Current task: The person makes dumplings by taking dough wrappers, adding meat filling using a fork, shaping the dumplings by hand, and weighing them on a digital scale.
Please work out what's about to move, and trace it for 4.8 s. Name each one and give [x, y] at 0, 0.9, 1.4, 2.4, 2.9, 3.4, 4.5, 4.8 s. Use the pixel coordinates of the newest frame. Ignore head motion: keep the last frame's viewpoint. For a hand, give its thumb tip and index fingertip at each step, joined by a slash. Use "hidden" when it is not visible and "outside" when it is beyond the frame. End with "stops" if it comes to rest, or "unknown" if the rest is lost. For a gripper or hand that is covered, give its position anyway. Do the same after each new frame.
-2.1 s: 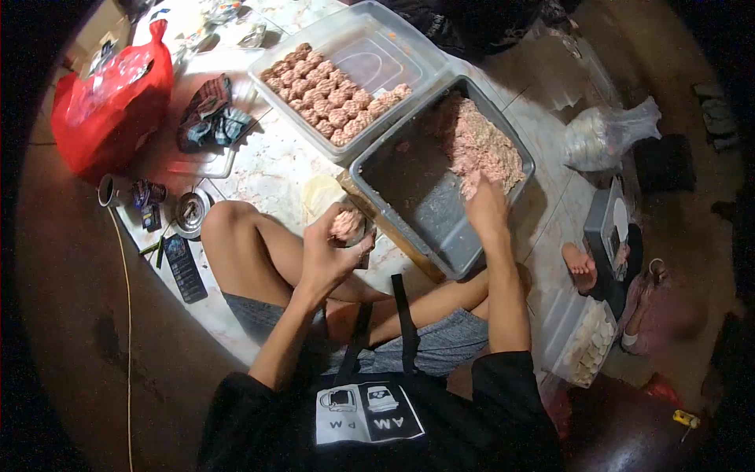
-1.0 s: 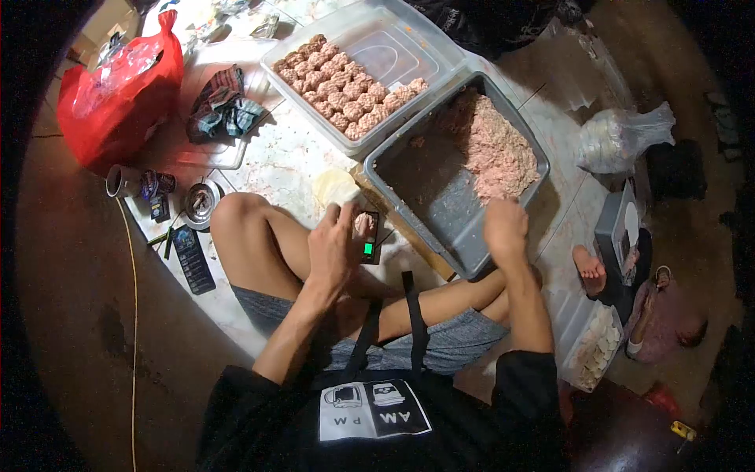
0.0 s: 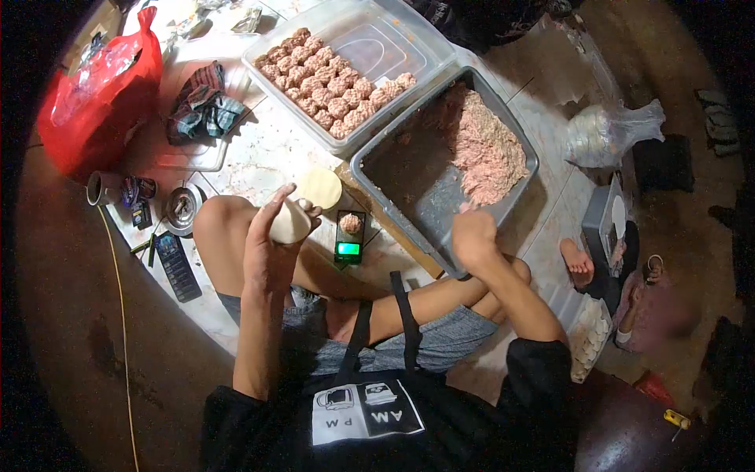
metal fork with blue handle: hidden [447, 247] [425, 253] [401, 254] [437, 218] [425, 280] [448, 253] [420, 289]
dumpling (round wrapper with meat filling): [288, 222] [372, 226] [342, 222] [337, 234] [399, 278] [398, 269] [387, 250] [388, 255]
left hand: [274, 195]/[295, 187] [339, 194]/[393, 197] [287, 204]/[347, 188] [291, 199]/[359, 201] [409, 279]/[399, 253] [407, 276]/[404, 248] [423, 267]/[402, 237] [434, 279]/[406, 254]
right hand: [465, 228]/[463, 230] [456, 260]/[452, 232] [437, 275]/[434, 256] [409, 258]/[415, 246] [426, 246]/[424, 250] [423, 269]/[416, 260] [463, 275]/[464, 275] [438, 298]/[435, 298]

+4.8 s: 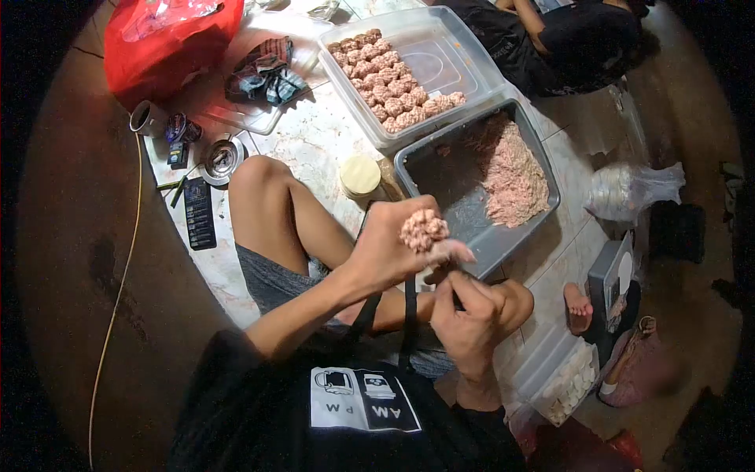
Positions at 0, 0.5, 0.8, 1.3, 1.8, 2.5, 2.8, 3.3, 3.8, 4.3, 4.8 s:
metal fork with blue handle: [441, 273] [481, 273] [451, 272] [491, 254] [447, 261] [454, 254] [427, 260] [465, 259] [478, 194] [452, 213] [452, 213]
open-topped meat dumpling: [380, 212] [380, 212] [380, 212] hidden hidden hidden hidden hidden hidden hidden [444, 69]
dumpling (round wrapper with meat filling): [423, 230] [422, 231] [431, 243] [390, 219] [415, 233] [419, 231] [414, 239] [417, 227] [368, 191] [303, 216] [300, 187]
left hand: [456, 265]/[436, 237] [450, 259]/[429, 230] [441, 241]/[433, 231] [434, 234]/[410, 219] [419, 246]/[420, 217] [421, 244]/[423, 217] [451, 223]/[437, 210] [440, 225]/[423, 218] [413, 196]/[387, 189] [331, 201]/[316, 181] [343, 149]/[321, 158]
right hand: [455, 285]/[453, 283] [488, 275]/[489, 277] [466, 268]/[466, 272] [504, 256]/[504, 258] [469, 261]/[470, 265] [468, 259]/[468, 262] [445, 268]/[448, 271] [496, 245]/[488, 251] [449, 194]/[455, 185] [390, 211]/[388, 196] [426, 60]/[442, 67]

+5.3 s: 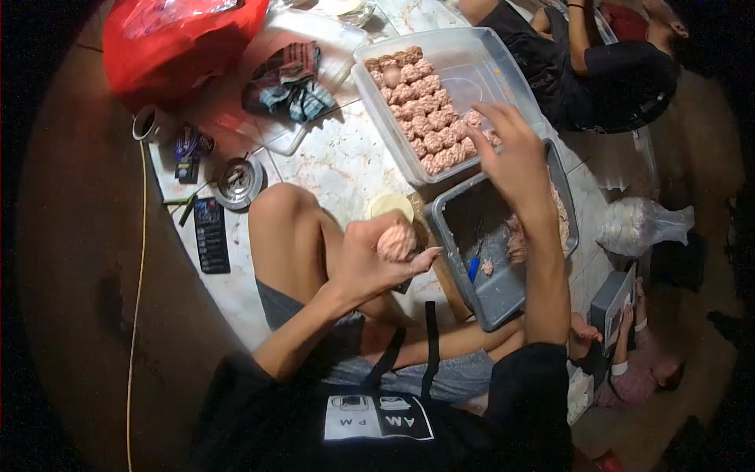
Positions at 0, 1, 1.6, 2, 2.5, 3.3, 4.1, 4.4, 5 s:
metal fork with blue handle: [477, 254] [477, 254] [477, 254] [477, 254] [477, 263] [480, 322] [483, 307] [464, 307] [473, 303]
dumpling (round wrapper with meat filling): [396, 243] [409, 257] [420, 273] [429, 287] [408, 272] [434, 280] [425, 271] [431, 279] [428, 271]
left hand: [428, 255]/[411, 242] [334, 224]/[352, 228] [360, 242]/[370, 251] [408, 300]/[427, 251] [441, 289]/[429, 268] [432, 284]/[430, 269] [449, 284]/[428, 276] [430, 293]/[428, 277] [431, 283]/[434, 267]
right hand: [473, 132]/[477, 103] [421, 298]/[427, 269] [416, 278]/[400, 254] [422, 299]/[429, 278] [478, 246]/[483, 247] [489, 323]/[487, 325] [491, 314]/[492, 312] [481, 323]/[485, 321] [480, 321]/[485, 326]

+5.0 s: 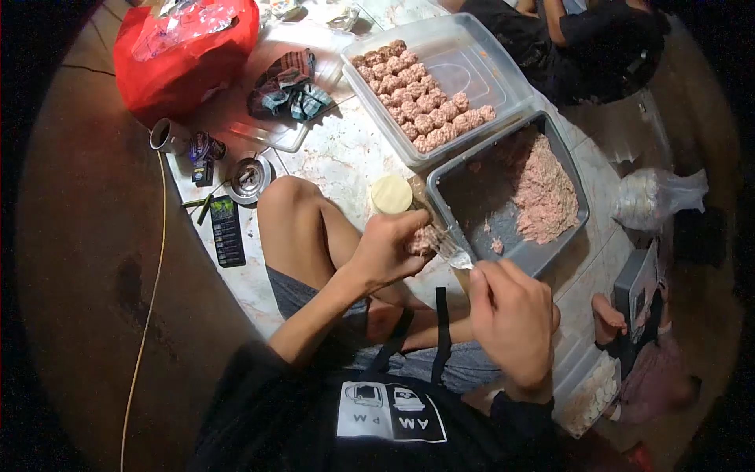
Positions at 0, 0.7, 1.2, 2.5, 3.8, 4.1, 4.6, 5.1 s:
metal fork with blue handle: [458, 257] [468, 244] [492, 227] [480, 198] [489, 241] hidden hidden hidden
dumpling (round wrapper with meat filling): [422, 241] [417, 231] [379, 227] [450, 91] stops
dumpling (round wrapper with meat filling): hidden hidden hidden [380, 168] [409, 195] [407, 190] [360, 190] [412, 230]
left hand: [426, 251]/[426, 234] [435, 249]/[420, 234] [419, 242]/[402, 231] [284, 201]/[301, 192] [410, 206]/[401, 196] [405, 202]/[402, 195] [346, 173]/[350, 166] [408, 207]/[422, 206]
right hand: [470, 279]/[477, 285] [495, 269]/[497, 273] [490, 229]/[493, 219] [437, 65]/[453, 82] [482, 238]/[486, 233] [556, 251]/[554, 245] [534, 248]/[528, 249] [523, 235]/[520, 235]

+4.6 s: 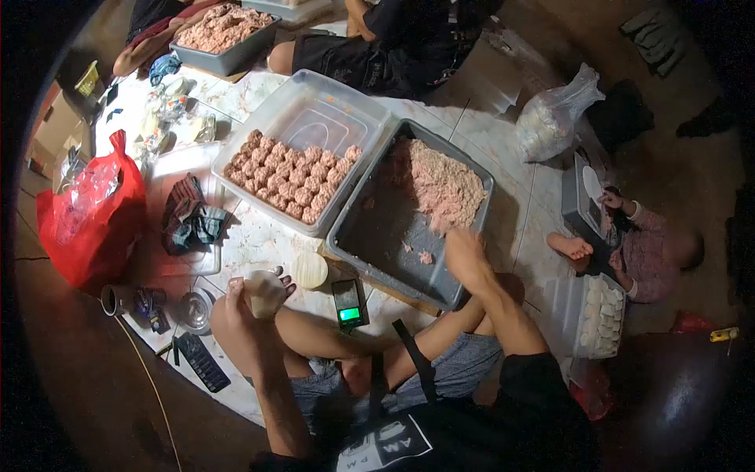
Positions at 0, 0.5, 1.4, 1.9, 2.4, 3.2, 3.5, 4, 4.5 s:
metal fork with blue handle: hidden hidden [426, 256] [383, 271] [367, 295] [394, 233] [400, 219] [414, 231] [399, 240]
dumpling (round wrapper with meat filling): [264, 293] [316, 303] [315, 313] [325, 281] [322, 295] [317, 288] [296, 298] [299, 302] [288, 306]
left hand: [250, 283]/[253, 273] [308, 285]/[322, 275] [303, 299]/[318, 292] [296, 262]/[329, 255] [283, 282]/[322, 262] [292, 275]/[318, 268] [273, 287]/[297, 277] [280, 289]/[299, 281] [269, 293]/[289, 286]
right hand: [453, 243]/[449, 246] [439, 236]/[438, 238] [437, 255]/[435, 251] [414, 279]/[398, 266] [404, 312]/[386, 294] [412, 201]/[410, 194] [406, 218]/[398, 215] [426, 240]/[424, 233] [417, 244]/[412, 239]

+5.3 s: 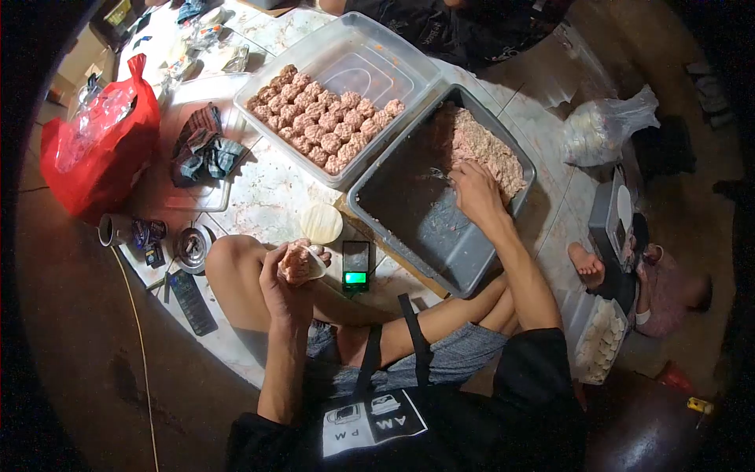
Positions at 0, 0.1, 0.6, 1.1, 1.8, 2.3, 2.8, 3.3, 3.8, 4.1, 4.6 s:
metal fork with blue handle: [442, 176] [448, 181] [453, 211] [403, 212] [361, 250] [353, 265] [402, 252] [408, 230] [431, 209] [403, 233] [409, 243]
dumpling (round wrapper with meat filling): [302, 263] [303, 263] [297, 265] [309, 259] [336, 245] [309, 248] [305, 250] [363, 270] [289, 283] [279, 270] [328, 257]
left hand: [280, 246]/[303, 241] [281, 246]/[304, 242] [276, 248]/[296, 243] [285, 243]/[312, 235] [290, 224]/[346, 208] [260, 236]/[312, 223] [257, 237]/[310, 222] [382, 273]/[376, 253] [313, 275]/[301, 270] [310, 259]/[298, 260] [358, 254]/[340, 249]
right hand: [459, 182]/[452, 178] [462, 187]/[459, 186] [450, 208]/[449, 211] [406, 187]/[409, 184] [383, 266]/[360, 247] [378, 279]/[355, 268] [398, 263]/[395, 249] [393, 248]/[397, 245] [437, 216]/[438, 216] [408, 241]/[403, 235] [429, 257]/[424, 250]

